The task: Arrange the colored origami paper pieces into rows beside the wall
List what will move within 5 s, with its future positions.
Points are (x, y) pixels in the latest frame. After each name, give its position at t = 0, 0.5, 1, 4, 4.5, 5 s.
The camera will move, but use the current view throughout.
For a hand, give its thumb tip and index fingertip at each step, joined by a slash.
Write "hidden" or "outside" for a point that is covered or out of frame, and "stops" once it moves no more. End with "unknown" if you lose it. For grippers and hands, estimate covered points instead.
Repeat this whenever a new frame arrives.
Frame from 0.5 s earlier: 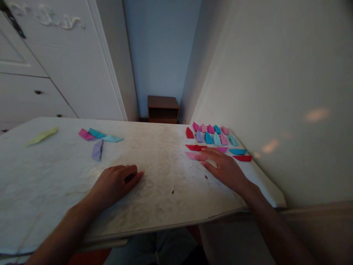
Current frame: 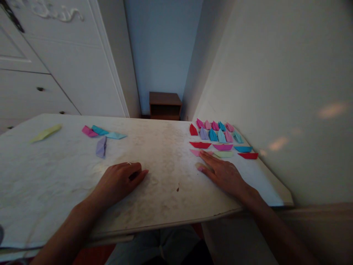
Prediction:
lavender origami boat: (101, 147) (101, 147) (100, 148) (258, 164) (252, 165) (252, 165)
left hand: (145, 172)/(136, 180) (144, 172)/(134, 181) (102, 155)/(99, 152) (265, 165)/(257, 162) (160, 171)/(159, 175) (111, 184)/(113, 190)
right hand: (200, 167)/(199, 153) (195, 170)/(199, 178) (193, 174)/(194, 176) (195, 179)/(189, 167) (191, 173)/(194, 178) (131, 144)/(127, 134)

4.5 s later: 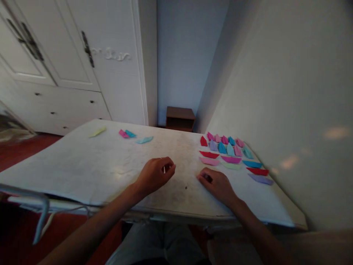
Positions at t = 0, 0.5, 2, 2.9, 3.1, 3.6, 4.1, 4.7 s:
light blue origami boat: (145, 140) (145, 140) (230, 175) (237, 175) stops
left hand: (174, 167)/(172, 171) (139, 171)/(139, 176) (192, 194)/(192, 196) (190, 192)/(190, 197) (170, 180)/(171, 182) (129, 140)/(126, 131) (120, 139)/(121, 138) (111, 134)/(114, 137)
right hand: (198, 175)/(201, 180) (152, 146)/(150, 138) (235, 181)/(230, 172) (209, 176)/(209, 184) (185, 178)/(190, 189) (149, 185)/(155, 193) (144, 185)/(150, 192) (148, 187)/(153, 194)

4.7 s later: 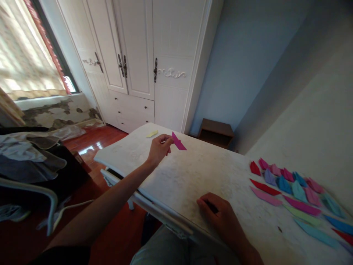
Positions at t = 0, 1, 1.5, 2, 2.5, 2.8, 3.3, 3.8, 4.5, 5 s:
magenta origami boat: (179, 142) (285, 211) (280, 209) (274, 209) stops
teal blue origami boat: (177, 140) (177, 140) (177, 140) (177, 140) (177, 140) (177, 140) (176, 142) (187, 150) (265, 197) outside
left hand: (173, 139)/(174, 142) (269, 207)/(267, 203) (272, 208)/(265, 199) (259, 209)/(256, 203) (201, 186)/(199, 189) (193, 181)/(193, 183) (193, 182)/(193, 184) (195, 180)/(193, 183) (245, 217)/(241, 220) (257, 225)/(253, 229)
right hand: (200, 200)/(201, 209) (308, 243)/(302, 250) (304, 243)/(297, 248) (303, 240)/(296, 246) (217, 173)/(217, 179) (179, 144)/(181, 142) (177, 145)/(178, 144) (193, 152)/(191, 150) (284, 201)/(274, 194) outside

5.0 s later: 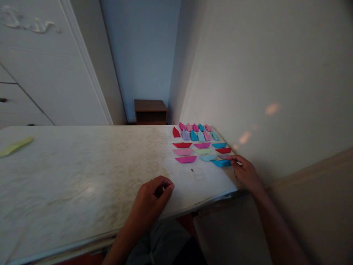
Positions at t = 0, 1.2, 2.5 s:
left hand: (173, 186)/(172, 190) (171, 187)/(170, 193) (3, 156)/outside
right hand: (232, 161)/(226, 159) (222, 168)/(219, 165) (120, 195)/(126, 194)

